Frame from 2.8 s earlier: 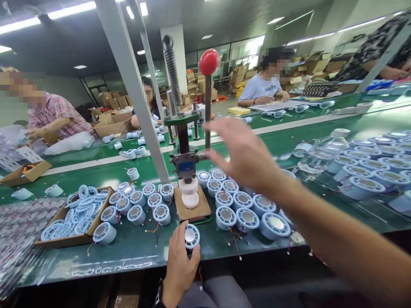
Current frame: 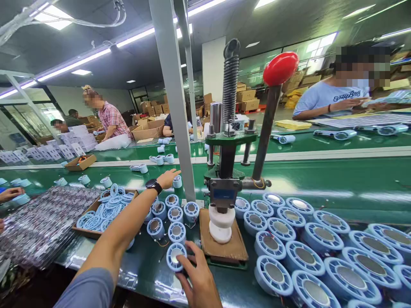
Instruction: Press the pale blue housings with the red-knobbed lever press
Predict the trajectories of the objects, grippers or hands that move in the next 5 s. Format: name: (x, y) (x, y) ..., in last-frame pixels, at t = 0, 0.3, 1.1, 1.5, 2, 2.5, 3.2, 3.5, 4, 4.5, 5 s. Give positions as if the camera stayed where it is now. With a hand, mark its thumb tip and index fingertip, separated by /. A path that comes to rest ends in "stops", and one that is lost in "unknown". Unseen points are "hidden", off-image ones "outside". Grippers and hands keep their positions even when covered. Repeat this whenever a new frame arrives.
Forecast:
pale blue housing: (177, 257) (176, 257) (198, 283) (202, 276) (228, 285) (226, 281) (220, 288) (210, 285) (209, 286) (205, 271) (219, 224)
pale blue housing: (177, 181) (177, 175) (170, 214) (163, 251) stops
pale blue slotted ring cover: hidden hidden hidden hidden (88, 215) (196, 278) (203, 280) (209, 280) (210, 280) (205, 265) hidden
right hand: (186, 272)/(176, 257) (186, 271)/(176, 258) (191, 293)/(188, 269) (196, 285)/(192, 270) (220, 293)/(215, 282) (224, 292)/(218, 275) (220, 302)/(219, 267) (217, 300)/(215, 259) (215, 298)/(222, 254) (255, 232)/(243, 193) (308, 39)/(266, 94)

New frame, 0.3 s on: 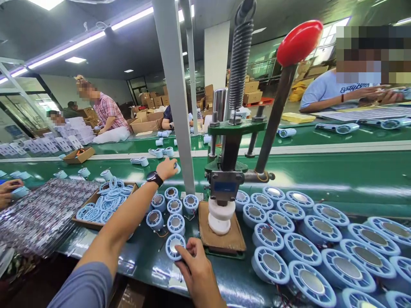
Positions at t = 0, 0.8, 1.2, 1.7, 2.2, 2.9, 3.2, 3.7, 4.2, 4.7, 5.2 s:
red-knobbed press lever: (280, 98) (280, 98) (280, 98) (280, 98) (280, 98) (280, 98) (280, 98) (280, 98) (280, 98) (272, 107) (271, 110)
pale blue housing: (175, 247) (196, 273) (201, 266) (226, 274) (224, 271) (218, 277) (208, 274) (208, 275) (203, 261) (218, 216) (220, 219)
pale blue housing: (176, 169) (169, 207) (162, 242) stops
pale blue slotted ring cover: hidden hidden hidden (86, 208) (194, 267) (201, 270) (208, 269) (208, 270) (204, 256) hidden hidden
left hand: (179, 166)/(177, 161) (167, 243)/(173, 230) (92, 218)/(89, 218) (84, 203)/(86, 200) (189, 258)/(200, 248) (204, 281)/(195, 240) (207, 284)/(207, 244) (205, 285)/(202, 244) (209, 270)/(204, 241) (231, 224)/(225, 207) (227, 229)/(217, 198)
right hand: (185, 261)/(175, 249) (190, 282)/(187, 259) (195, 274)/(191, 260) (218, 281)/(214, 272) (221, 280)/(216, 264) (218, 290)/(217, 257) (214, 287)/(213, 250) (213, 285)/(220, 245) (257, 225)/(247, 185) (336, 1)/(276, 76) unknown

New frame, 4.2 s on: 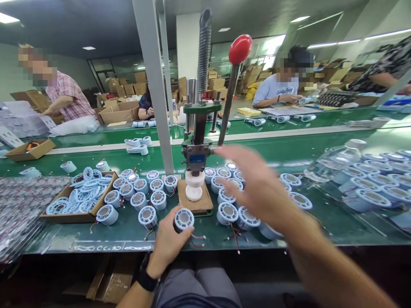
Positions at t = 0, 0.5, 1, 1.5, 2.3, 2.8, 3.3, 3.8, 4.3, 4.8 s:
red-knobbed press lever: (231, 90) (228, 96) (227, 99) (226, 102) (228, 98) stops
pale blue housing: (159, 200) (159, 200) (159, 200) (159, 200) (159, 199) (162, 205) (165, 212) (279, 174) hidden hidden
pale blue housing: (184, 221) (194, 187) (195, 189) (195, 187) (152, 216) (157, 225) (158, 236) (304, 178) (274, 161) hidden
left hand: (188, 226)/(184, 208) (203, 190)/(198, 180) (200, 195)/(192, 174) (201, 192)/(184, 171) (146, 219)/(153, 206) (156, 227)/(150, 211) (152, 197)/(151, 185) (144, 201)/(145, 188) (143, 201)/(147, 193) (140, 205)/(147, 193)
right hand: (218, 176)/(211, 150) (256, 27)/(229, 73) unknown

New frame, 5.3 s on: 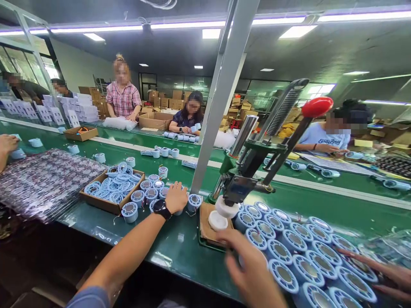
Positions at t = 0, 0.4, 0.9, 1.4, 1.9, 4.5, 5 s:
pair of pale blue housings: (187, 204) (182, 218) (175, 235) (173, 237) (197, 261) hidden hidden
pale blue housing: hidden hidden hidden hidden hidden (158, 167) (184, 214)
left hand: (187, 195)/(187, 189) (178, 212)/(188, 204) (170, 216)/(176, 210) (172, 210)/(175, 210) (178, 213)/(175, 207) (160, 167)/(165, 163) (189, 222)/(184, 207)
right hand: (238, 247)/(222, 228) (195, 223)/(185, 200) (175, 262)/(174, 216) (172, 264)/(167, 231) (190, 297)/(193, 250) unknown

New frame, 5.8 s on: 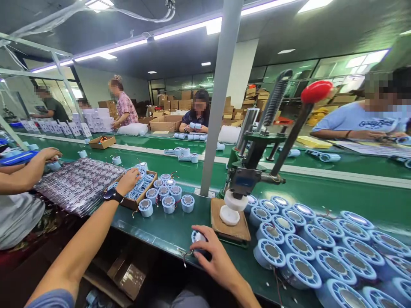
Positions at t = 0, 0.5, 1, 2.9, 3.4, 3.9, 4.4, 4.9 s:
red-knobbed press lever: (295, 130) (295, 130) (295, 130) hidden hidden (318, 132) (303, 122) (303, 122)
pale blue housing: (187, 203) (187, 203) (187, 203) (187, 203) (187, 203) (187, 197) (202, 203) (203, 205)
pale blue housing: (200, 241) (221, 253) (226, 255) (230, 210) (232, 211) (230, 210) (233, 209) (229, 226)
pale blue slotted ring cover: (139, 175) (190, 236) (191, 233) (229, 206) hidden hidden hidden (239, 225)
left hand: (141, 174)/(141, 176) (190, 247)/(194, 230) (190, 242)/(194, 217) (238, 214)/(232, 199) (241, 223)/(232, 194) (207, 205)/(212, 192) (202, 205)/(198, 190) unknown
right hand: (199, 251)/(190, 251) (220, 264)/(212, 249) (221, 257)/(219, 238) unknown

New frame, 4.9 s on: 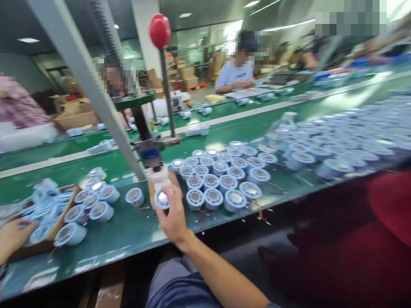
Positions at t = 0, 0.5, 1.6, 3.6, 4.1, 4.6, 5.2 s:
red-knobbed press lever: (166, 81) (166, 81) (166, 81) hidden (170, 96) (171, 86) (171, 86)
pale blue housing: (134, 197) (134, 197) (153, 223) (163, 187) (163, 187) (163, 187) (166, 185)
pale blue housing: (163, 200) (290, 177) hidden hidden hidden hidden hidden
pale blue slotted ring cover: (163, 198) (291, 175) hidden hidden hidden hidden hidden
pale blue slotted ring cover: hidden hidden (126, 230) hidden hidden hidden (166, 183)
pale blue housing: hidden hidden (85, 174) (85, 174) (117, 171) (117, 213) (130, 205)
right hand: (162, 204)/(165, 187) (284, 169)/(286, 167) (154, 231)/(150, 213) unknown

